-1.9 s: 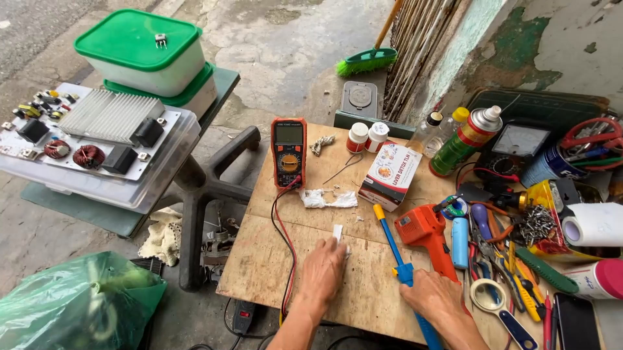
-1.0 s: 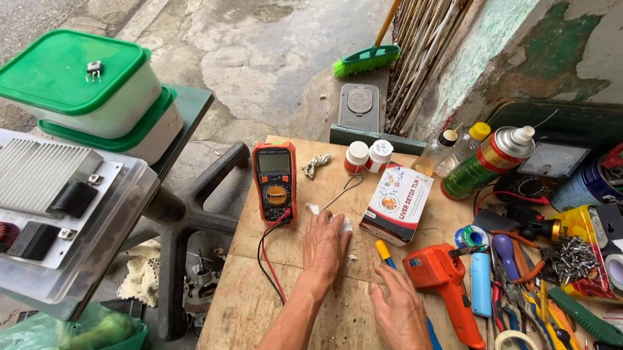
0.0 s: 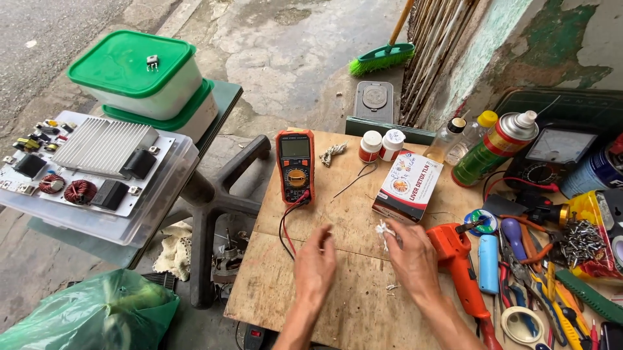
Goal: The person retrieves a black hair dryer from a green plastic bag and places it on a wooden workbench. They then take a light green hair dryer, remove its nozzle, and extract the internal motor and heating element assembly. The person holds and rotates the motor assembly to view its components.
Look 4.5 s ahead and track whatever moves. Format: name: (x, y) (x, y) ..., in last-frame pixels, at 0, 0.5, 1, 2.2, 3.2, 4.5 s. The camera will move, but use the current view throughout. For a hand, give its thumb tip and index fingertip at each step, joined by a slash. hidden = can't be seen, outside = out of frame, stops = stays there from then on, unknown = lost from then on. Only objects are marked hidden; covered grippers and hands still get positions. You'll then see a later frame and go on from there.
white crumpled tissue: (385, 231) (343, 252) (320, 231) (307, 237) (330, 323) (312, 262)
red and black multimeter leads: (285, 238) (292, 252) (268, 239) (267, 247) (282, 271) (278, 268)
left hand: (331, 241)/(331, 224) (301, 278)/(298, 282) (274, 267)/(273, 273) (252, 288)/(249, 286) (277, 327)/(277, 328) (268, 322)/(270, 317)
right hand: (386, 239)/(387, 220) (352, 265)/(343, 259) (318, 235)/(316, 237) (309, 229)/(303, 235) (335, 334)/(333, 326) (317, 272)/(316, 263)

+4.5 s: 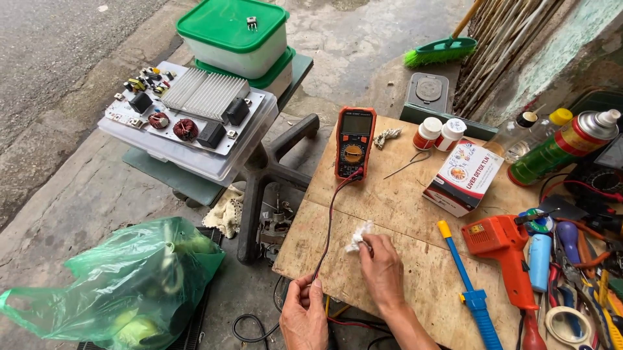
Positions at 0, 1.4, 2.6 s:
blue desoldering pump with yellow tip: (473, 296) (427, 285) (591, 316)
red and black multimeter leads: (328, 236) (342, 236) (342, 236)
left hand: (317, 282)/(317, 279) (443, 326)/(420, 300) (459, 269)/(442, 232)
right hand: (362, 248)/(361, 239) (436, 300)/(438, 289) outside

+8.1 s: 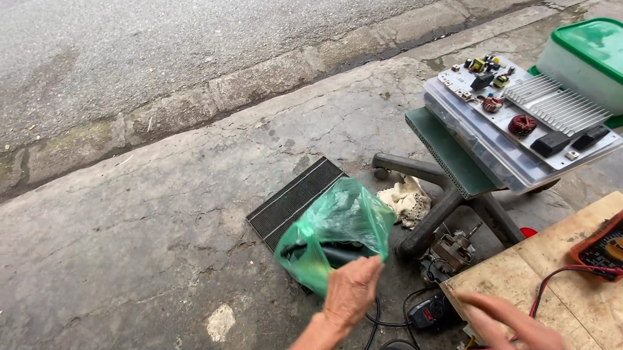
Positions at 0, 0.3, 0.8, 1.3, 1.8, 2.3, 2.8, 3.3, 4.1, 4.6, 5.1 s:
green plastic bag: (336, 233) (353, 259) (356, 253) (367, 249) (452, 289) stops
black hair dryer: hidden hidden (342, 248) (360, 239) (385, 278) (370, 208) (579, 326) outside outside outside outside
left hand: (378, 266)/(382, 266) (398, 301)/(394, 298) (314, 291)/(312, 273) (338, 271)/(326, 249) (319, 318)/(321, 286) (332, 290)/(334, 283) outside/(433, 314) outside outside outside outside
right hand: (433, 300)/(414, 285) (382, 274)/(377, 272) (387, 222)/(394, 236) (394, 254)/(392, 217) (427, 210)/(398, 220) (461, 254)/(422, 237) outside/(577, 307) outside outside outside outside

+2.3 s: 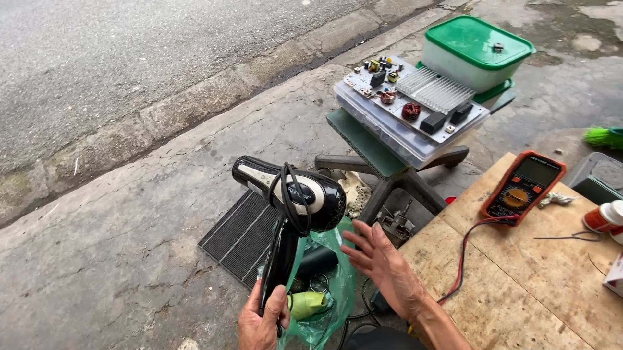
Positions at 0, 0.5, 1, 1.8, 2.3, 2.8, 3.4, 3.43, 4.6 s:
black hair dryer: (295, 204) (462, 262) outside outside outside outside (602, 327) (599, 327) outside
left hand: (282, 289)/(285, 283) (388, 319)/(378, 289) (523, 309)/(516, 288) outside/(603, 295) outside/(570, 282) (525, 284)/(530, 287) (496, 270)/(482, 262) (493, 271)/(471, 256) (521, 323)/(533, 308)
right hand: (379, 228)/(353, 222) (493, 274)/(472, 250) outside outside outside outside/(578, 293) (544, 347)/(535, 310) (541, 348)/(535, 312) (596, 342)/(559, 326)

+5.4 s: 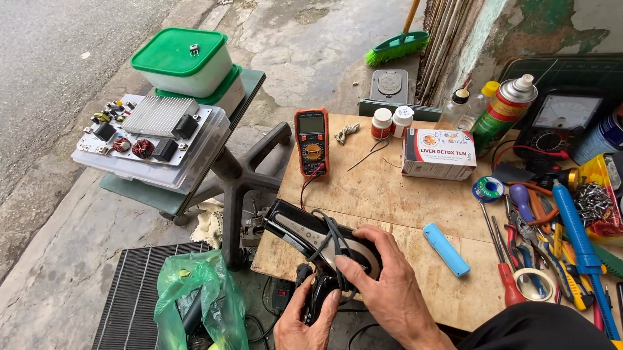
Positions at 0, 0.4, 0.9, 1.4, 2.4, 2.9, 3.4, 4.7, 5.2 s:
green plastic bag: (200, 301) (200, 301) (200, 301) (200, 301) (200, 301) (200, 301) (200, 301) (200, 301) (203, 328)
black hair dryer: (326, 253) (315, 258) (293, 252) (282, 251) (308, 284) (219, 245) (273, 195) (401, 185) (408, 194)
left hand: (336, 292)/(317, 275) (326, 301)/(305, 280) (308, 290)/(289, 283) (319, 291)/(284, 282) (292, 331)/(281, 299) (222, 298)/(235, 288) (286, 266)/(276, 237) outside outside
right hand: (348, 255)/(352, 238) (349, 250)/(349, 243) (363, 278)/(357, 279) (315, 325)/(301, 297) (365, 196)/(347, 186) outside (275, 326)/(271, 296) (387, 242)/(393, 250) (401, 245)/(417, 245)

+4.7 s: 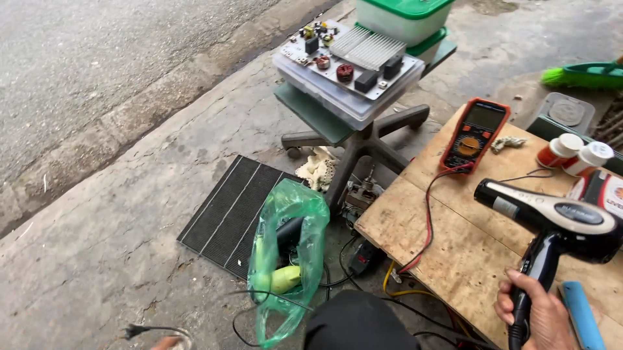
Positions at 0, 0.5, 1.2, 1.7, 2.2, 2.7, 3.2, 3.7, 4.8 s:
green plastic bag: (287, 255) (284, 250) (283, 240) (276, 238) (292, 237) stops
black hair dryer: (555, 224) (542, 237) (519, 232) stops
light green hair dryer: (282, 280) (282, 280) (286, 275) (263, 256) (249, 234) (310, 190) (425, 219) (461, 230) (438, 225)
left hand: (208, 344)/(193, 321) (261, 267)/(269, 266) (291, 293)/(289, 266) (271, 262)/(261, 245) (220, 226)/(241, 223) (276, 169)/(294, 175) (408, 186)/(405, 194) (441, 195)/(437, 209) (416, 199)/(448, 225)
right hand: (513, 272)/(514, 283) (510, 283)/(526, 293) (295, 234)/(296, 217) (303, 200)/(292, 180) (290, 220)/(279, 218) (342, 219)/(357, 177) (428, 255)/(448, 228) (456, 264)/(480, 252) (499, 213)/(479, 219)

